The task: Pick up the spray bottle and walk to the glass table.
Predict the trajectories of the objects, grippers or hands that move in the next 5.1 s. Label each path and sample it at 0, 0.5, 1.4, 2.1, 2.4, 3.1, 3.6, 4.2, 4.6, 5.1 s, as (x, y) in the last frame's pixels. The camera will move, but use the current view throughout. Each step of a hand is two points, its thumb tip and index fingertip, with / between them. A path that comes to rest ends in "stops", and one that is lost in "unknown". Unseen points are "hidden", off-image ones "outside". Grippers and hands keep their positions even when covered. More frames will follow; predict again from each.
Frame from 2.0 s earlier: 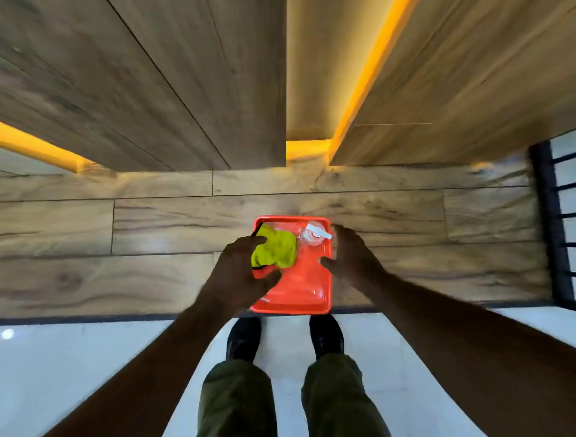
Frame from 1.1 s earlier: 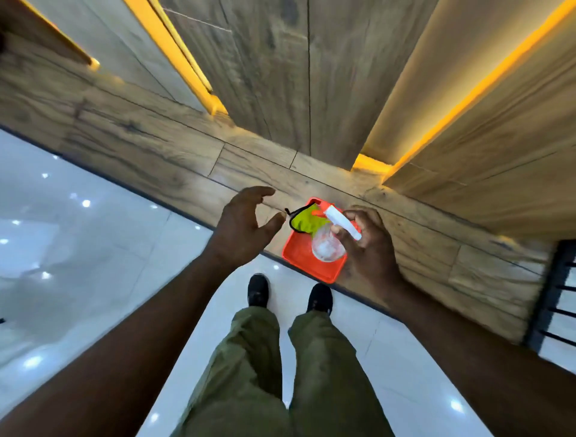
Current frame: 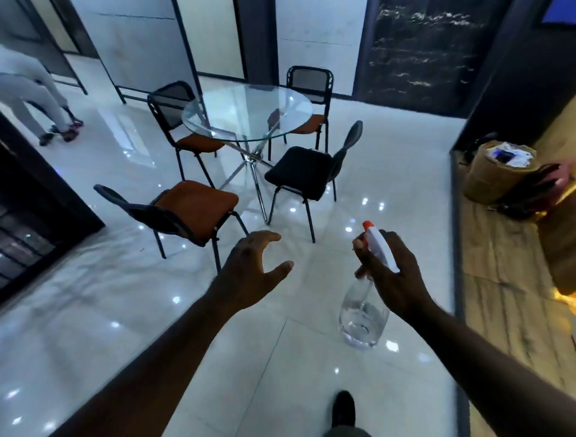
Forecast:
clear spray bottle with white and red nozzle: (368, 294) (297, 172) (259, 126) (258, 134) (256, 131) (256, 131) (265, 132) (275, 131) (280, 131) (286, 130)
left hand: (292, 264)/(279, 236) (243, 162)/(230, 151) (229, 117)/(224, 113) (234, 142)/(231, 136) (234, 141)/(232, 136) (233, 141)/(232, 138) (242, 139)/(240, 133) (245, 133)/(242, 141) (243, 139)/(240, 139) (247, 135)/(242, 136)
right hand: (358, 242)/(359, 239) (287, 147)/(281, 131) (254, 116)/(252, 114) (256, 133)/(255, 131) (253, 131)/(251, 128) (254, 129)/(252, 129) (263, 130)/(262, 130) (274, 129)/(272, 128) (280, 128)/(278, 127) (287, 125)/(287, 125)

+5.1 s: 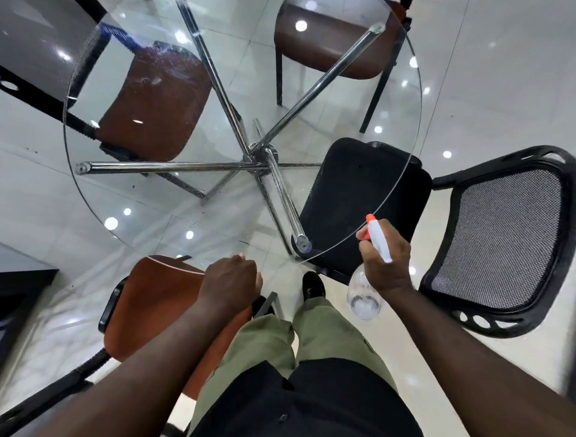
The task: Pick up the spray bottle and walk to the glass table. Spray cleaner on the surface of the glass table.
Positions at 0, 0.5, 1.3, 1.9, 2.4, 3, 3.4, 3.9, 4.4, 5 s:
clear spray bottle with white and red nozzle: (369, 275) (359, 257) (348, 297) (243, 303) (188, 291) (293, 289) (371, 264) (413, 322) outside outside
left hand: (253, 275)/(240, 282) (253, 276)/(240, 283) (243, 296)/(242, 270) (187, 314)/(176, 284) (159, 306)/(149, 278) (216, 277)/(207, 244) (273, 281)/(266, 248) (301, 309)/(293, 274) (518, 362)/(519, 309) outside
right hand: (367, 242)/(366, 241) (350, 226)/(351, 227) (338, 271)/(334, 269) (226, 281)/(222, 279) (172, 266)/(167, 267) (286, 251)/(282, 254) (360, 234)/(357, 236) (401, 288)/(393, 280) outside outside

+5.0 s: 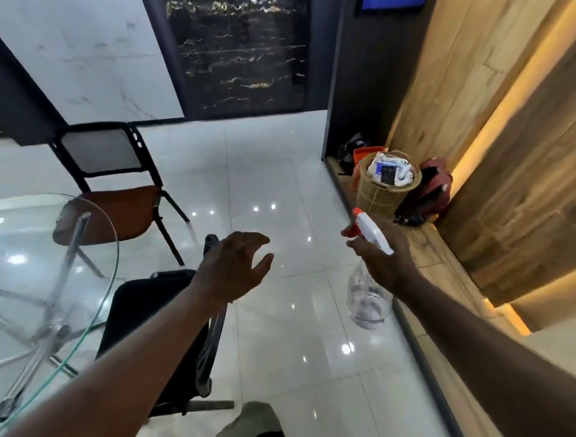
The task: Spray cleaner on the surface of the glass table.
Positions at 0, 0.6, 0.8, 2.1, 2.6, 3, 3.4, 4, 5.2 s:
clear spray bottle with white and red nozzle: (370, 276) (347, 141) (328, 123) (123, 134) (113, 173) (115, 187) (105, 204) (109, 188) (87, 168)
left hand: (273, 251)/(269, 234) (282, 141)/(277, 131) (270, 125)/(266, 118) (93, 165)/(79, 170) (118, 205)/(111, 223) (134, 225)/(111, 244) (142, 231)/(116, 248) (127, 225)/(106, 244) (106, 207)/(94, 219)
right hand: (355, 235)/(352, 225) (340, 122)/(335, 110) (319, 103)/(316, 97) (104, 137)/(95, 138) (101, 184)/(98, 185) (106, 203)/(102, 201) (92, 225)/(90, 219) (100, 203)/(98, 202) (70, 182)/(72, 181)

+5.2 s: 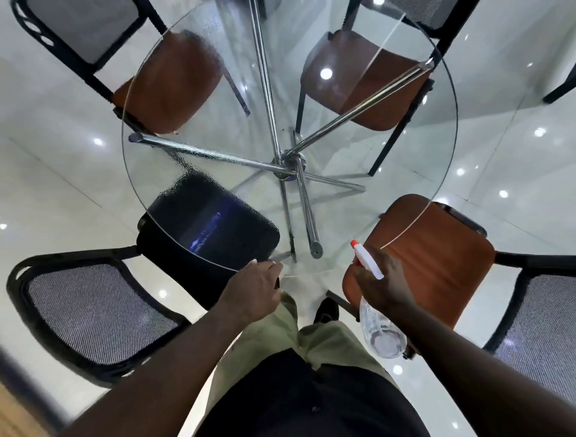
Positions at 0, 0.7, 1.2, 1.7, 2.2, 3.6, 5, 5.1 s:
clear spray bottle with white and red nozzle: (377, 305) (308, 212) (256, 171) (313, 185) (365, 271) (375, 234) (409, 307) (388, 311)
left hand: (280, 285)/(279, 261) (241, 220)/(232, 190) (214, 214)/(207, 188) (240, 205)/(237, 177) (276, 240)/(276, 209) (297, 229)/(302, 201) (303, 280)/(300, 244) (286, 284)/(282, 248)
right hand: (359, 265)/(362, 267) (284, 176)/(287, 179) (228, 136)/(226, 142) (294, 143)/(296, 150) (350, 226)/(352, 231) (357, 191)/(359, 193) (389, 263)/(390, 264) (366, 269)/(370, 272)

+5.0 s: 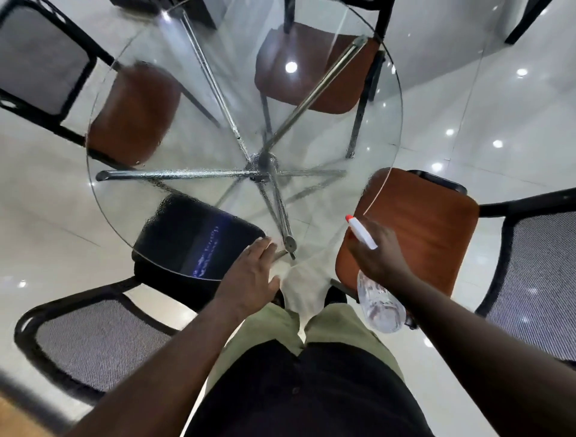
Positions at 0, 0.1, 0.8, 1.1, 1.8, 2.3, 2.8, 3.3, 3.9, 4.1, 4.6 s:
clear spray bottle with white and red nozzle: (375, 279) (356, 288) (226, 320) (208, 335) outside outside outside outside outside outside outside
left hand: (275, 276)/(268, 242) (260, 283)/(251, 250) (159, 322)/(147, 290) (151, 314)/(144, 279) outside outside outside outside outside outside outside
right hand: (350, 242)/(351, 242) (330, 253)/(333, 255) (207, 284)/(200, 288) (192, 289)/(195, 294) outside unknown

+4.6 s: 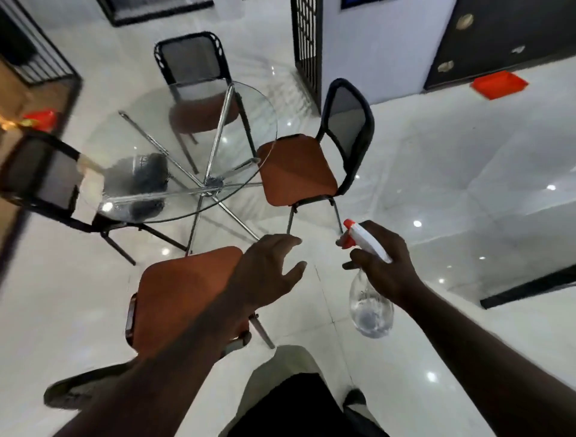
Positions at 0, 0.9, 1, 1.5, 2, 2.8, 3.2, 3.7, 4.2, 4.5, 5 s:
clear spray bottle with white and red nozzle: (370, 286) (267, 175) (264, 173) (266, 165) (258, 169) (263, 167) (276, 159) (279, 147) (257, 136) (241, 135) (248, 136)
left hand: (299, 261)/(294, 242) (224, 196)/(214, 189) (223, 193)/(212, 191) (233, 205)/(217, 199) (232, 213)/(212, 203) (228, 210)/(212, 201) (234, 194)/(222, 189) (238, 185)/(226, 179) (224, 177)/(222, 176) (215, 178)/(214, 178) (211, 183)/(206, 175)
right hand: (351, 252)/(341, 237) (248, 167)/(242, 163) (242, 163)/(243, 164) (250, 168)/(247, 167) (238, 175)/(237, 172) (244, 171)/(244, 170) (258, 159)/(255, 163) (258, 147)/(254, 146) (233, 132)/(236, 133) (216, 129)/(219, 131) (226, 132)/(228, 133)

